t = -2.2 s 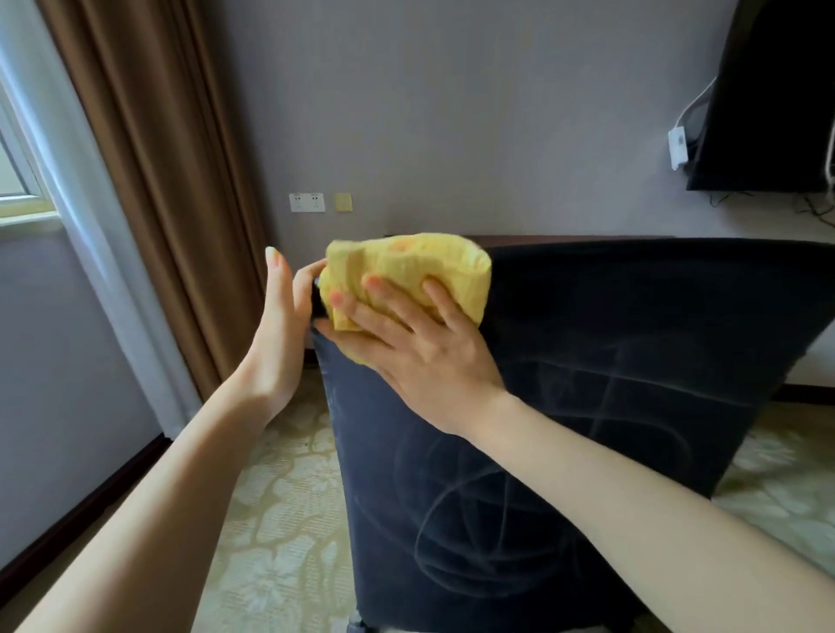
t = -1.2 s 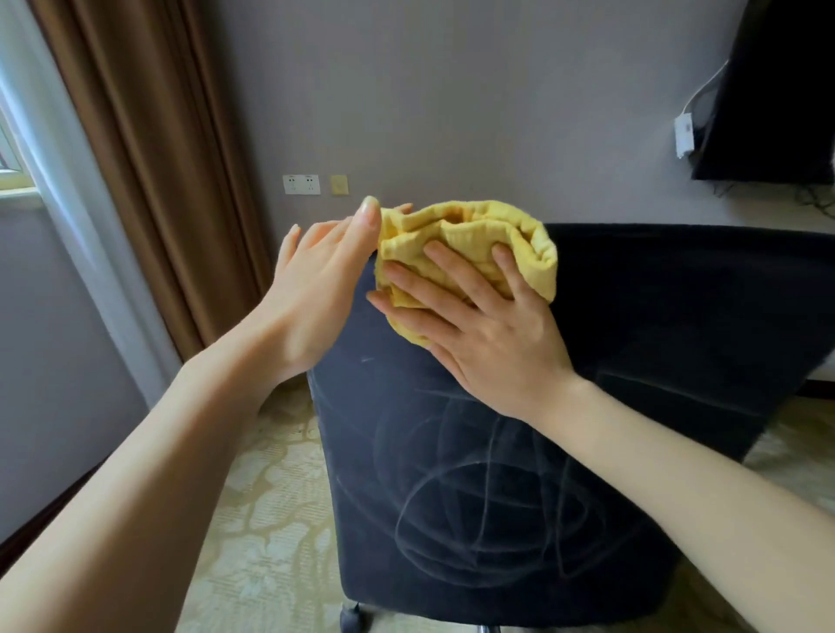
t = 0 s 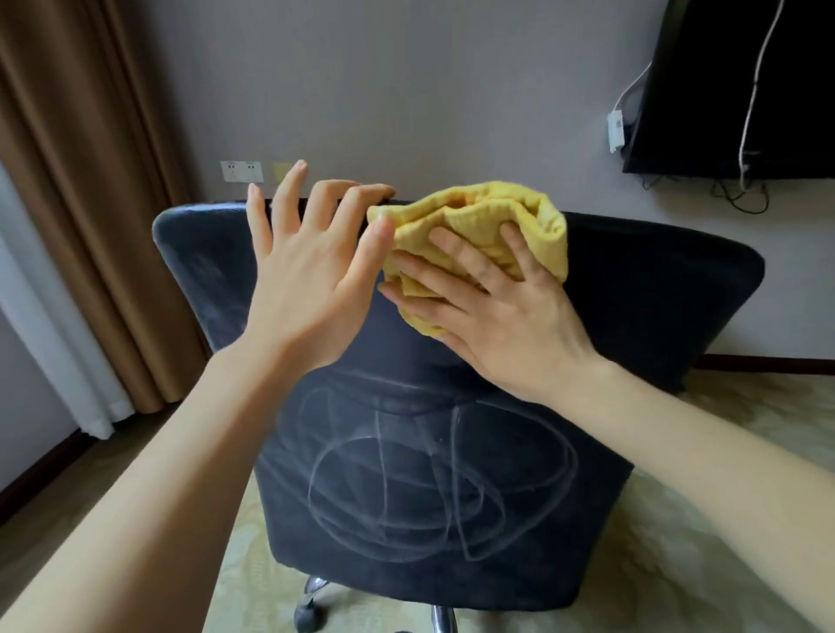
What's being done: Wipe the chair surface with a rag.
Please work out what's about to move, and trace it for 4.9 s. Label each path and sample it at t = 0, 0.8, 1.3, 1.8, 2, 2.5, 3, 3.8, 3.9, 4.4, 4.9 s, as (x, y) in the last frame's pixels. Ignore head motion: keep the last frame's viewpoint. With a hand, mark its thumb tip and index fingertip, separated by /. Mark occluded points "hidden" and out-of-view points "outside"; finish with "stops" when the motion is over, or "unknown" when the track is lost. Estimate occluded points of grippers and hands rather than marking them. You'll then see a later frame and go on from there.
yellow rag: (472, 248) (507, 400) (504, 285) (423, 422) (485, 446) (578, 305) (453, 382) (619, 296) (611, 247) (324, 334) (426, 415)
black office chair: (437, 385) (439, 393) (435, 394) (439, 385) (436, 393) (433, 400) (442, 408) (460, 420) (457, 420) (433, 391) (451, 392)
left hand: (370, 210)/(387, 188) (402, 215)/(405, 172) (438, 194)/(448, 216) (404, 212)/(414, 214) (388, 210)/(415, 214) (411, 218)/(417, 205) (401, 213)/(419, 206) (538, 216)/(531, 237) (550, 211)/(551, 200) (245, 280)/(210, 198) (217, 321)/(229, 202)
right hand: (431, 319)/(390, 275) (515, 427)/(465, 409) (459, 349)/(420, 306) (429, 469)/(397, 449) (493, 468)/(463, 455) (546, 343)/(500, 314) (445, 401)/(410, 380) (561, 349)/(526, 300) (515, 318)/(487, 260) (298, 369)/(269, 332) (439, 438)/(391, 421)

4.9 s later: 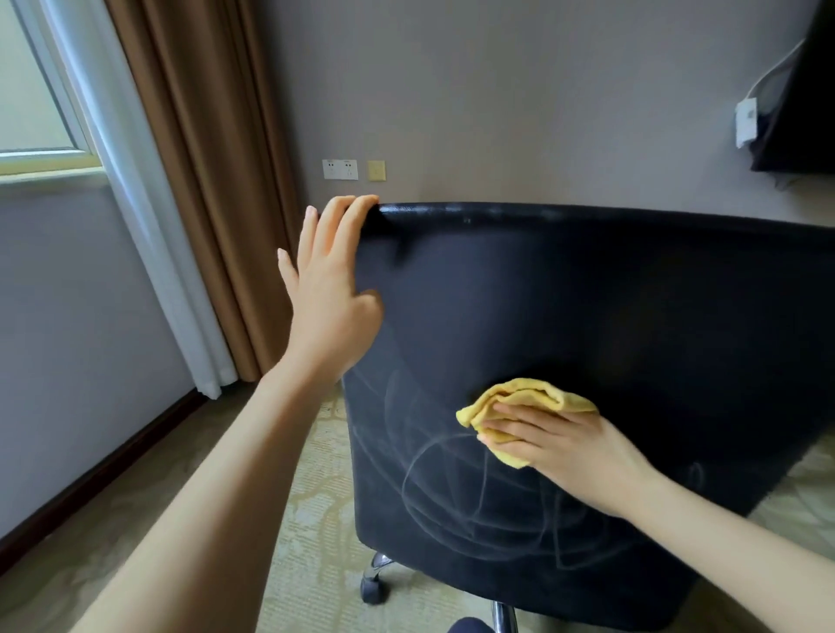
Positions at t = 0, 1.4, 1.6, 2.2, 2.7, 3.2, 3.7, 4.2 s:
yellow rag: (524, 412) (424, 367) (487, 386) (427, 268) (414, 399) (575, 422) (450, 284) (470, 418)
black office chair: (568, 392) (555, 381) (579, 387) (553, 396) (540, 386) (578, 387) (563, 385) (551, 379)
left hand: (352, 304)/(372, 198) (388, 457)/(369, 371) (386, 457)/(370, 377) (398, 483)/(383, 399) (375, 488)/(360, 406) (430, 488)/(386, 397) (410, 489)/(388, 399) (398, 477)/(376, 388)
right hand: (536, 437)/(489, 414) (424, 409)/(375, 382) (485, 415)/(438, 396) (387, 333)/(356, 291) (407, 444)/(369, 412) (573, 444)/(525, 428) (399, 361)/(366, 310) (475, 448)/(427, 429)

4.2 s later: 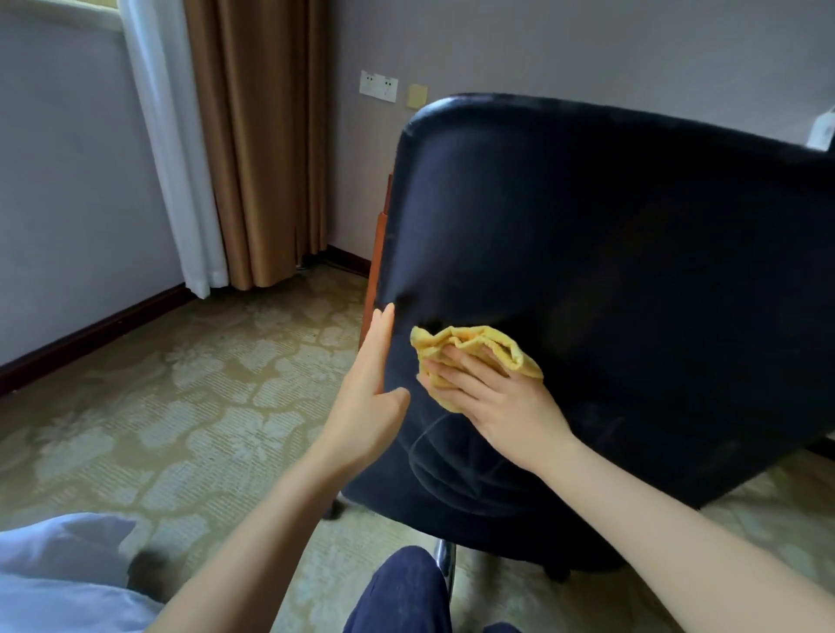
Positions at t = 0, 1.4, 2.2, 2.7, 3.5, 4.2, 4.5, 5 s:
yellow rag: (475, 360) (489, 386) (628, 296) (509, 402) (691, 300) (540, 462) (619, 469) (704, 349)
black office chair: (581, 333) (564, 322) (588, 323) (561, 320) (568, 323) (544, 335) (555, 323) (560, 330)
left hand: (393, 397)/(391, 302) (406, 411)/(415, 326) (464, 392)/(456, 294) (441, 367)/(428, 272) (474, 391)/(481, 291) (440, 373)/(449, 279) (438, 360)/(437, 270) (500, 399)/(561, 313)
right hand: (471, 391)/(430, 359) (480, 414)/(438, 392) (584, 301)/(536, 271) (488, 433)/(454, 400) (648, 311)/(588, 273) (521, 498)/(492, 461) (609, 486)/(565, 461) (638, 367)/(599, 315)

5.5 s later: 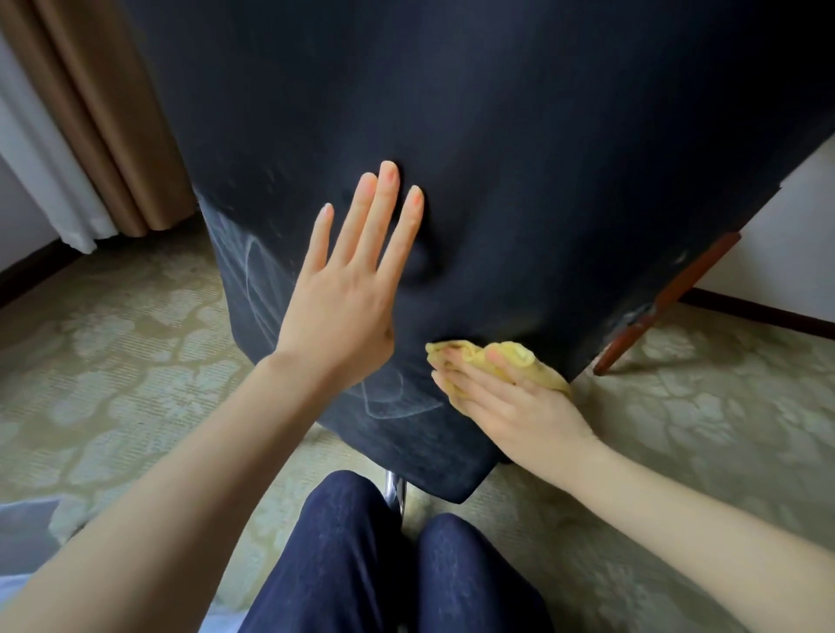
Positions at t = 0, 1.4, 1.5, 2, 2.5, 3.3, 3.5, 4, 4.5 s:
yellow rag: (496, 369) (536, 332) (519, 351) (521, 417) (458, 477) (412, 471) (390, 491) (443, 434) (329, 467)
black office chair: (444, 215) (457, 216) (460, 221) (467, 212) (457, 218) stops
left hand: (359, 307)/(408, 190) (404, 319)/(434, 199) (418, 324)/(449, 204) (477, 405)/(461, 313) (470, 514)/(479, 478) (366, 446)/(371, 469) (352, 421)/(304, 409) (368, 411)/(364, 410) (332, 400)/(318, 430)
right hand: (476, 400)/(441, 360) (523, 346)/(474, 314) (491, 374)/(444, 348) (511, 447)/(467, 414) (460, 413)/(465, 376) (472, 443)/(468, 429) (431, 475)/(456, 414) (503, 363)/(489, 407) (404, 463)/(388, 457)

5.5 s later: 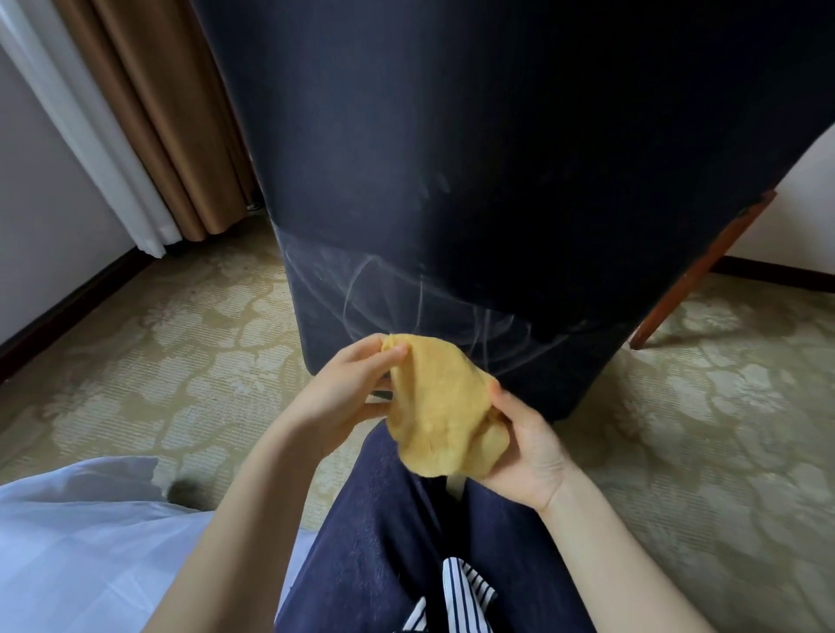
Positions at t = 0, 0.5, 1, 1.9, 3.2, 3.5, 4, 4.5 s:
yellow rag: (444, 405) (465, 344) (464, 369) (419, 305) (379, 297) (431, 293) (297, 164) (304, 270)
black office chair: (483, 193) (483, 193) (483, 193) (457, 210) (453, 210) (463, 192) (456, 205) (438, 223)
left hand: (408, 343)/(424, 354) (413, 323)/(428, 330) (404, 341)/(407, 328) (362, 293)/(307, 224) (287, 301)/(266, 246) (287, 293)/(286, 233) (277, 314)/(297, 255) (267, 345)/(284, 295)
right hand: (485, 384)/(435, 377) (449, 370)/(455, 339) (503, 346)/(452, 334) (429, 311)/(387, 302) (384, 321)/(346, 308) (444, 307)/(400, 302) (291, 202)/(251, 183) (304, 300)/(287, 280)

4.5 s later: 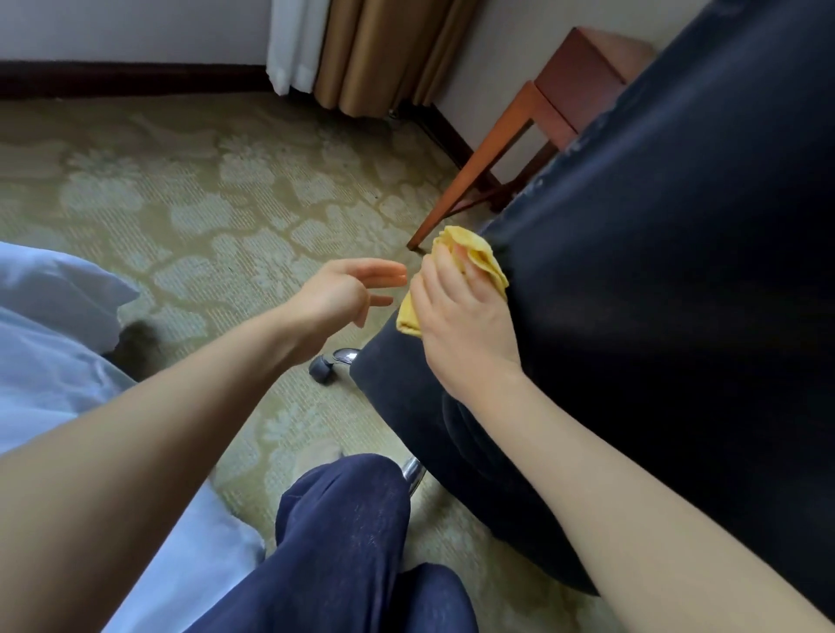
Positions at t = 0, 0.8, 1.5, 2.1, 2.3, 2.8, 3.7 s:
yellow rag: (457, 271) (676, 252) (508, 174) (558, 386) (678, 385) (553, 204) (554, 430)
black office chair: (626, 326) (745, 329) (699, 294) (757, 302) (773, 318) (666, 326) (657, 354)
left hand: (349, 322)/(406, 274) (445, 327)/(468, 238) (423, 317)/(458, 233) (462, 310)/(494, 198) (472, 304)/(520, 187) (392, 218)/(453, 159) (420, 335)/(494, 257)
right hand: (431, 309)/(425, 263) (649, 282)/(577, 227) (462, 219)/(464, 208) (560, 410)/(519, 365) (680, 406)/(607, 346) (497, 252)/(494, 195) (553, 455)/(518, 414)

